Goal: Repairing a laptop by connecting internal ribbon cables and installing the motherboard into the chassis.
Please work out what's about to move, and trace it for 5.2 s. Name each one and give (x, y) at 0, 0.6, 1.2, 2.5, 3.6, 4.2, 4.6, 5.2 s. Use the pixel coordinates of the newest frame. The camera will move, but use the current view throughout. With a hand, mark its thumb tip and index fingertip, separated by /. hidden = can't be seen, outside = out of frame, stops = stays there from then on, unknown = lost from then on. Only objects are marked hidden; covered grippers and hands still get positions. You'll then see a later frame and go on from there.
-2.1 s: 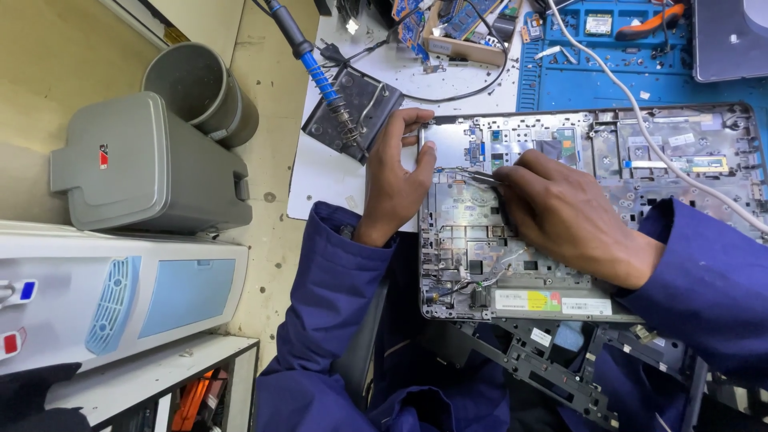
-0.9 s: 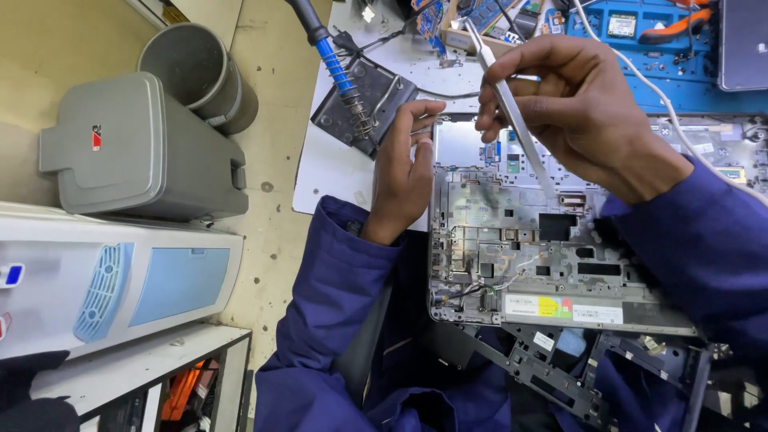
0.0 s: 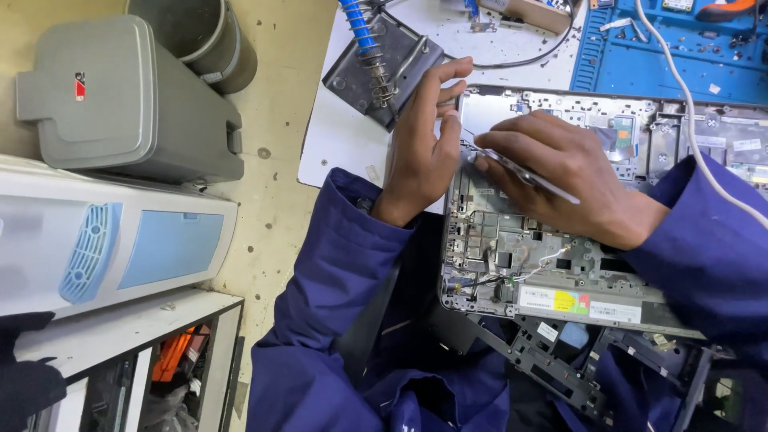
metal tweezers: (523, 173) (513, 206) (505, 216) (675, 365) (751, 321) outside outside outside
left hand: (449, 115)/(467, 70) (447, 126)/(470, 71) (448, 125)/(466, 71) (489, 132)/(500, 85) (467, 119)/(527, 96) (499, 135)/(511, 110) (485, 129)/(503, 121) (697, 365)/(710, 333)
right hand: (480, 167)/(481, 147) (478, 185)/(475, 163) (476, 188)/(468, 162) (630, 355)/(622, 304) (728, 347)/(737, 307) (746, 359)/(751, 310) outside outside

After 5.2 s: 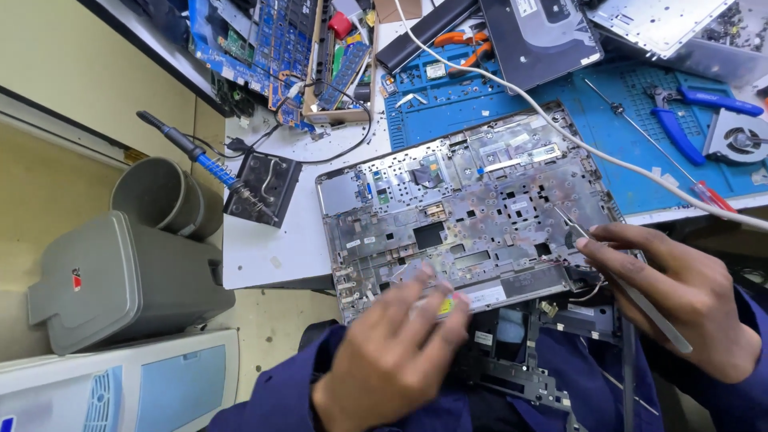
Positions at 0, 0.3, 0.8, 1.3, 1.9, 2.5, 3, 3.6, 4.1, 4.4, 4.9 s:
metal tweezers: (626, 283) (627, 293) (633, 283) (640, 166) hidden hidden hidden hidden hidden hidden hidden
left hand: (461, 322)/(462, 295) (500, 346)/(502, 333) (502, 347)/(501, 337) (496, 353)/(497, 340) (496, 357)/(499, 342) (494, 351)/(496, 338) (507, 362)/(504, 349) (492, 158)/(496, 175) (491, 157)/(501, 167) (479, 159)/(502, 161) (451, 166)/(482, 159)
right hand: (607, 271)/(586, 244) (610, 269)/(592, 246) (604, 258)/(602, 237) (648, 200)/(645, 166) (587, 151)/(567, 145) (550, 155)/(536, 145) (553, 144)/(545, 136) (566, 133)/(557, 127) (569, 138)/(556, 130) (556, 145)/(552, 122) (558, 149)/(548, 133)

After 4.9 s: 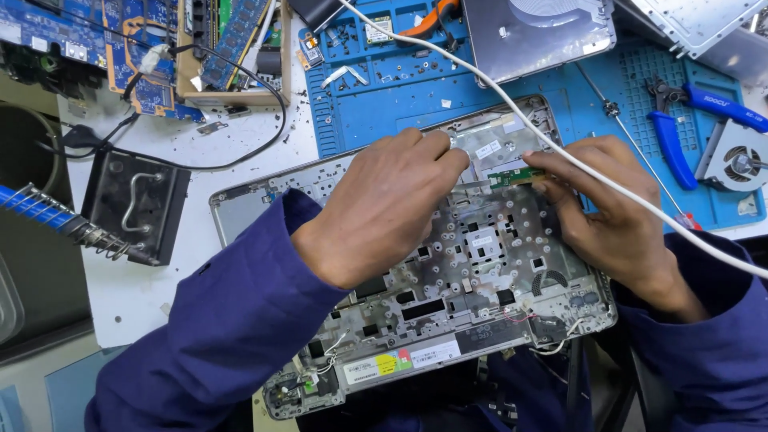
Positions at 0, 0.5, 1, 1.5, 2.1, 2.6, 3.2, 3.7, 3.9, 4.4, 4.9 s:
left hand: (401, 189)/(441, 185) (395, 184)/(421, 194) (398, 205)/(422, 198) (421, 183)/(428, 200) (399, 199)/(428, 199) (399, 190)/(430, 199) (449, 184)/(462, 194) (463, 177)/(463, 193) (467, 178)/(466, 187) (470, 180)/(469, 186) (475, 176)/(470, 190)
right hand: (538, 177)/(529, 157) (532, 181)/(527, 162) (536, 177)/(527, 166) (550, 173)/(524, 175) (543, 169)/(519, 170) (560, 180)/(518, 181) (532, 165)/(520, 165) (535, 164)/(520, 170) (531, 170)/(523, 169) (538, 168)/(522, 166) (549, 168)/(524, 161)

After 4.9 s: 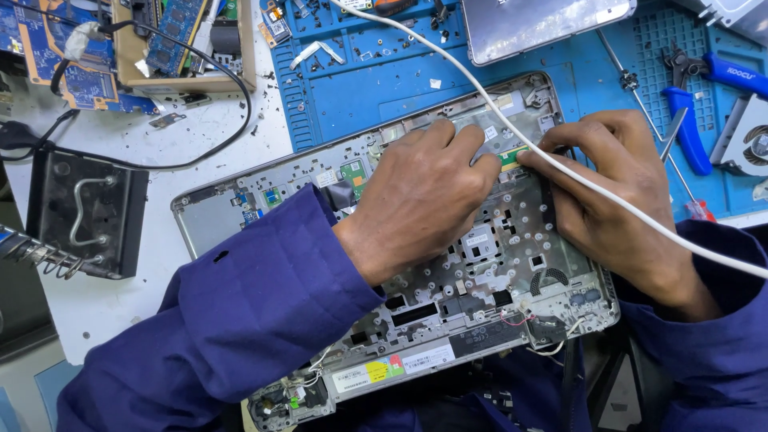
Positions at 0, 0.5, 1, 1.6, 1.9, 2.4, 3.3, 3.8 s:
small green circuit board with ribbon cable: (508, 158) (506, 160) (506, 158) (508, 151) (505, 153) (515, 151) (520, 144) (520, 144)
left hand: (468, 168)/(463, 184) (486, 182)/(478, 174) (481, 182)/(467, 189) (473, 191)/(469, 185) (460, 184)/(457, 187) (457, 201)/(481, 183) outside outside
right hand: (551, 158)/(524, 152) (564, 157)/(530, 145) (564, 160)/(529, 153) (580, 183)/(531, 155) (578, 181)/(530, 158) (603, 183)/(549, 154) (640, 199)/(641, 191) (607, 194)/(609, 165)

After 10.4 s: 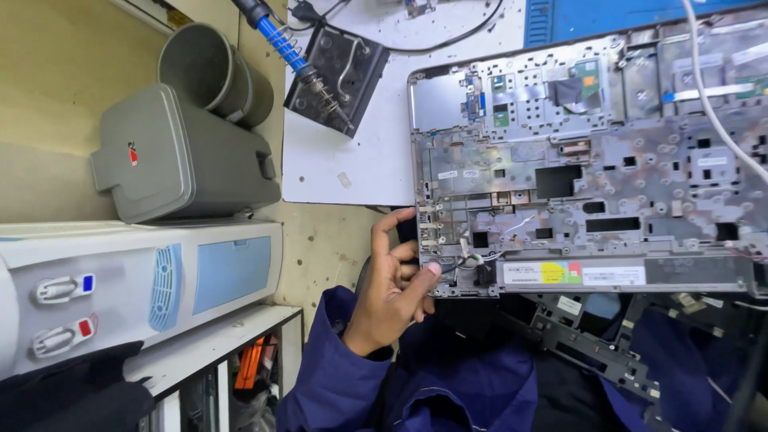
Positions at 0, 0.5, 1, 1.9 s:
left hand: (435, 264)/(416, 215) (416, 260)/(391, 215) (440, 261)/(436, 220) (580, 69)/(607, 88)

